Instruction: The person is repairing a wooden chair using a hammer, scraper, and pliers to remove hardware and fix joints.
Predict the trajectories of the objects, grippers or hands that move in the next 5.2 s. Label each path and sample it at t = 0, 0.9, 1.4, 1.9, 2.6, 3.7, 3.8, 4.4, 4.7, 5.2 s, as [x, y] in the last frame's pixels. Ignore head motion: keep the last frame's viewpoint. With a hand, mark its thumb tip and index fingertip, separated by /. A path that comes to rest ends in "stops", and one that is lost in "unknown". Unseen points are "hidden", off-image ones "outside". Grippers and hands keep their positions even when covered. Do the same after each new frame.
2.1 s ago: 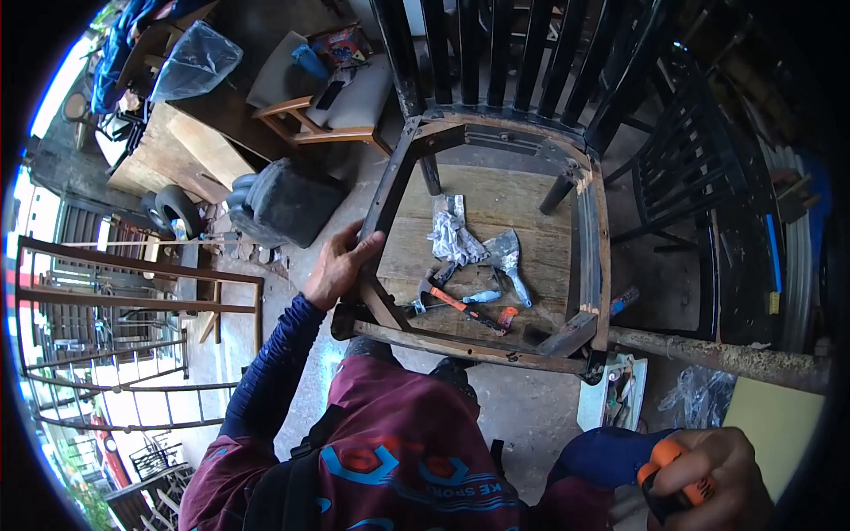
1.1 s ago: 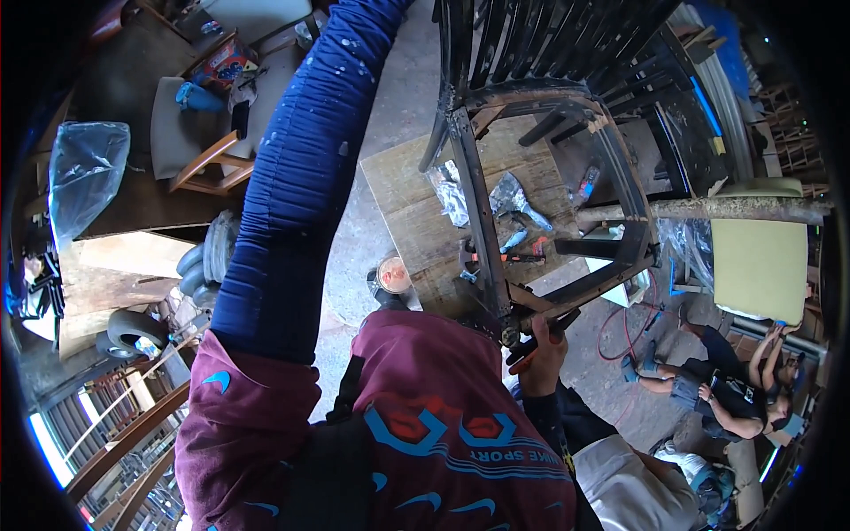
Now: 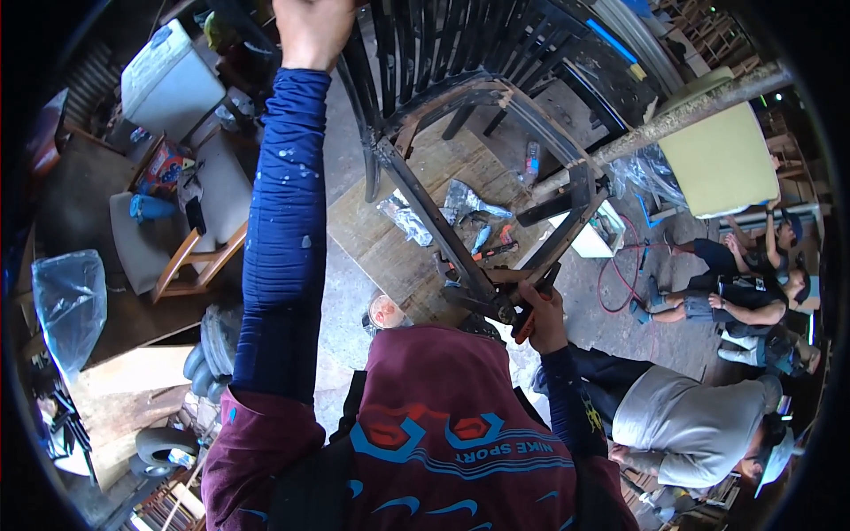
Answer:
orange and black pliers: [535, 303] [556, 307] [489, 357] [382, 225] [419, 137] [356, 205] [369, 261] hidden hidden hidden
left hand: outside outside outside outside outside outside [332, 2]/outside [434, 249]/[432, 244] [452, 224]/[455, 216] [465, 219]/[475, 210]
right hand: [524, 280]/[523, 280] [543, 298]/[543, 290] [489, 364]/[467, 343] [377, 224]/[370, 208] [428, 138]/[434, 125] [334, 201]/[336, 206] [358, 271]/[365, 273] [450, 397]/[453, 388] [462, 403]/[462, 397] [488, 404]/[491, 394]

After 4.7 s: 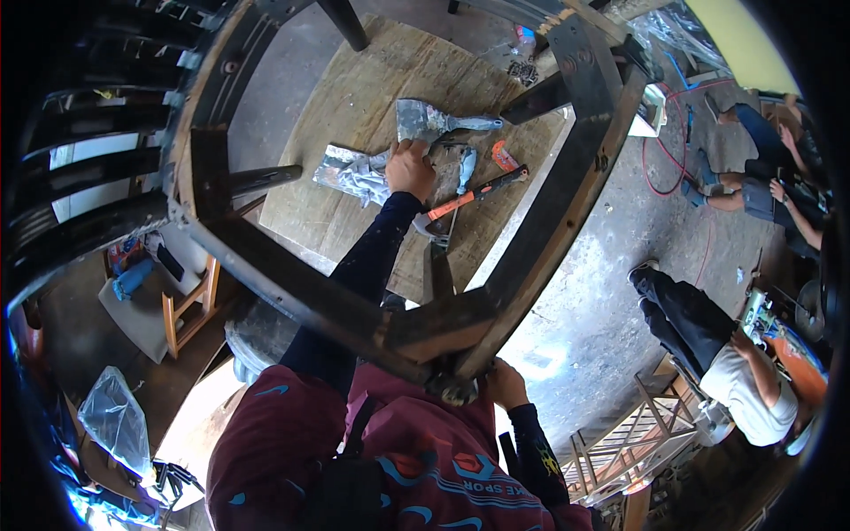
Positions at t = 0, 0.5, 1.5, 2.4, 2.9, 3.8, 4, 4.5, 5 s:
orange and black pliers: hidden hidden [396, 349] [401, 299] [404, 279] stops
wide metal scraper with blue handle: [438, 122] [431, 134] [98, 370] [288, 364] [314, 348] [137, 303] [114, 322] [117, 308] [115, 321]
claw hammer with orange handle: [461, 202] [461, 202] [461, 202] [461, 202] [454, 203] [564, 271] [599, 296] hidden [110, 427]
left hand: [425, 158]/[426, 145] [443, 143]/[454, 125] [115, 329]/[103, 338] [284, 383]/[285, 346] [312, 373]/[308, 349] [163, 309]/[153, 290] [141, 307]/[128, 286] [140, 294]/[128, 269] [137, 304]/[126, 278]
right hand: [490, 372]/[490, 362] [522, 365]/[525, 351] [385, 372]/[397, 345] [407, 257]/[411, 237] [463, 211]/[463, 197] [528, 258]/[524, 257] [600, 298]/[594, 300] unknown

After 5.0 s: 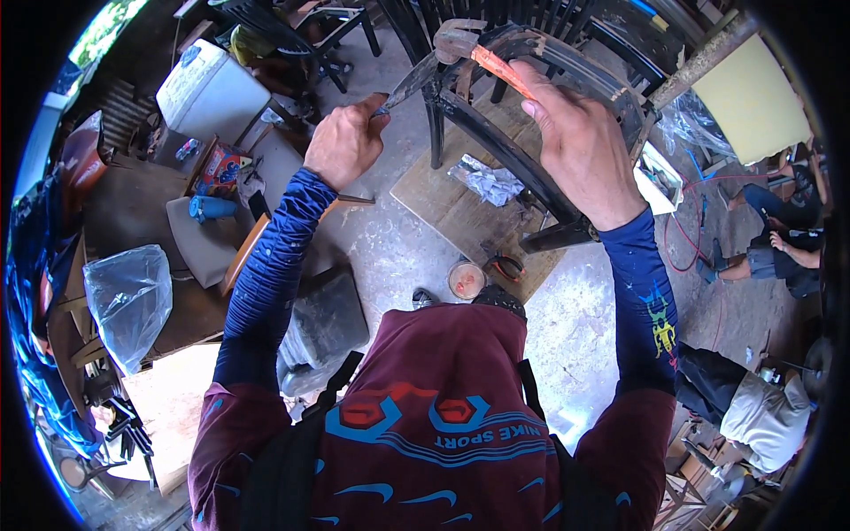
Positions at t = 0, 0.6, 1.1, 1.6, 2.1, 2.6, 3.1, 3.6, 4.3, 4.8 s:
wide metal scraper with blue handle: [394, 97] [400, 104] [403, 108] [397, 115] [380, 117] [400, 106] [397, 108] [406, 114] [396, 105] [396, 108]
claw hammer with orange handle: [502, 70] [474, 73] [482, 79] [461, 78] [447, 88] [476, 63] [458, 52] [454, 68] [470, 52] [444, 60]
left hand: [380, 119]/[385, 101] [385, 129]/[389, 111] [389, 136]/[394, 116] [385, 137]/[388, 118] [375, 136]/[375, 119] [391, 132]/[389, 116] [390, 133]/[389, 117] [395, 144]/[396, 126] [397, 120]/[390, 115] [393, 104]/[383, 124]
right hand: [537, 109]/[519, 65] [513, 117]/[496, 70] [513, 122]/[500, 73] [504, 118]/[482, 64] [502, 130]/[474, 79] [520, 108]/[498, 57] [508, 106]/[481, 48] [512, 123]/[478, 65] [520, 100]/[490, 46] [518, 101]/[479, 58]

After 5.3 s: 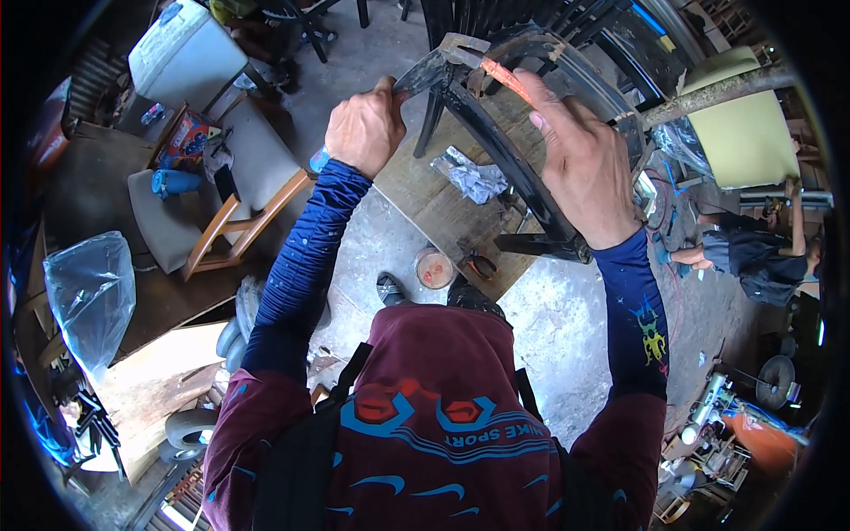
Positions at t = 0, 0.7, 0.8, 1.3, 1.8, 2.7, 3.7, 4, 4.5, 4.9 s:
wide metal scraper with blue handle: [406, 84] [406, 89] [406, 86] [403, 96] [402, 98] [388, 68] [400, 83] stops
claw hammer with orange handle: [507, 80] [497, 61] [495, 57] [498, 62] [502, 56] [517, 80] [504, 52] [511, 47] [497, 56] [469, 47]
left hand: [400, 97]/[388, 94] [396, 106]/[387, 101] [396, 106]/[388, 100] [396, 114]/[386, 110] [399, 119]/[390, 116] [376, 79]/[368, 68] [393, 96]/[381, 94] [397, 97]/[386, 92] [398, 103]/[388, 104] [398, 100]/[385, 102]
right hand: [544, 123]/[520, 73] [558, 103]/[513, 52] [557, 98]/[512, 49] [548, 90]/[517, 45] [553, 90]/[519, 46] [545, 108]/[528, 62] [542, 89]/[517, 42] [557, 87]/[526, 37] [549, 100]/[512, 50] [552, 71]/[482, 32]

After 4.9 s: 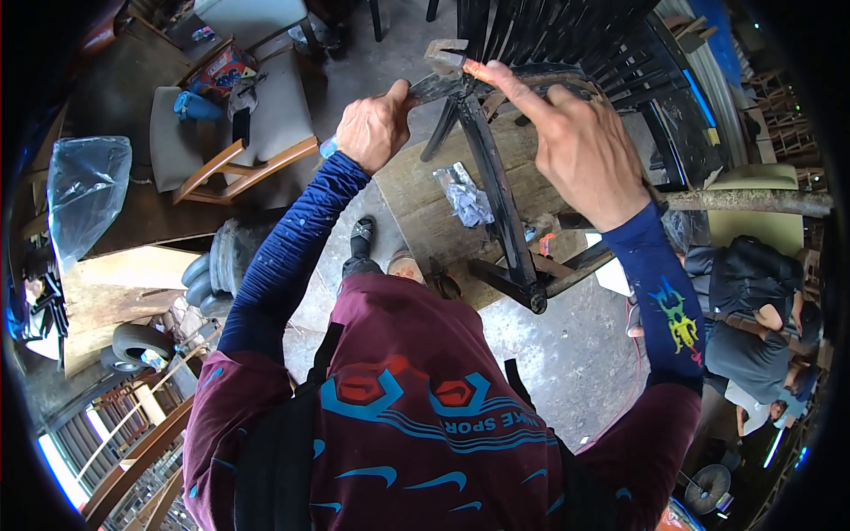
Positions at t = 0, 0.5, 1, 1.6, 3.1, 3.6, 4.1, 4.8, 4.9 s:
wide metal scraper with blue handle: [421, 92] [417, 77] [407, 73] [408, 72] [417, 90] [424, 87] [412, 99] stops
claw hammer with orange handle: [479, 72] [525, 105] [518, 169] [509, 156] [542, 67] [534, 78] [535, 104] [525, 94] [522, 96]
left hand: [411, 103]/[397, 101] [406, 85]/[394, 81] [401, 81]/[400, 82] [403, 84]/[385, 85] [406, 100]/[393, 106] [411, 98]/[398, 102] stops
right hand: [561, 118]/[494, 60] [542, 136]/[539, 97] [525, 193]/[528, 162] [520, 183]/[523, 152] [593, 139]/[566, 72] [592, 150]/[560, 83] [578, 149]/[559, 100] [581, 157]/[554, 100] [576, 159]/[550, 102]

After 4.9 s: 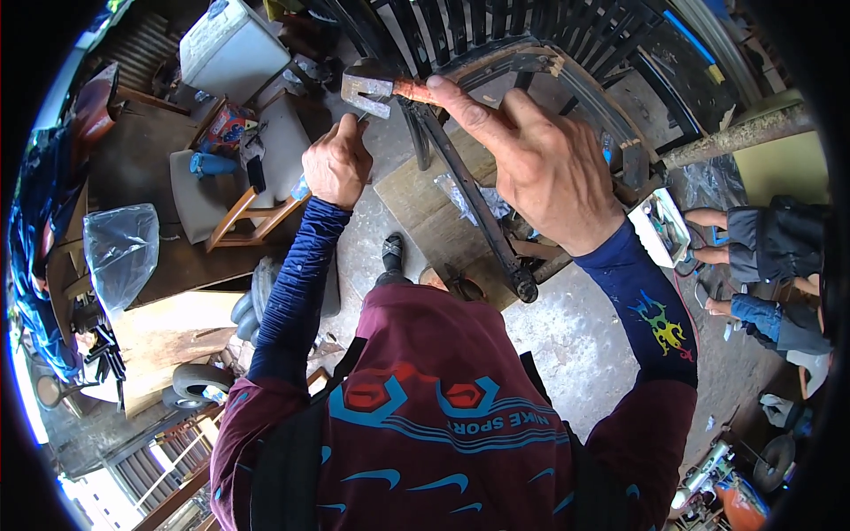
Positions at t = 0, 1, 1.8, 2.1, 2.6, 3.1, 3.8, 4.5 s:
wide metal scraper with blue handle: [363, 119] [365, 108] [373, 104] [380, 103] [378, 87] [388, 82] [364, 94] [379, 99]
claw hammer with orange handle: [414, 90] [383, 72] [399, 61] [403, 50] [428, 15] [428, 34] [500, 97] [461, 30]
left hand: [361, 125]/[353, 133] [359, 123]/[347, 128] [366, 121]/[356, 122] [365, 117]/[358, 110] [363, 98]/[359, 89] [364, 99]/[363, 89] [356, 111]/[353, 106] [365, 113]/[360, 111]
right hand: [511, 131]/[432, 86] [477, 104]/[397, 61] [486, 75]/[405, 53] [478, 66]/[392, 35] [486, 47]/outside [483, 47]/[418, 15] [520, 121]/[507, 83] [493, 73]/[448, 19]

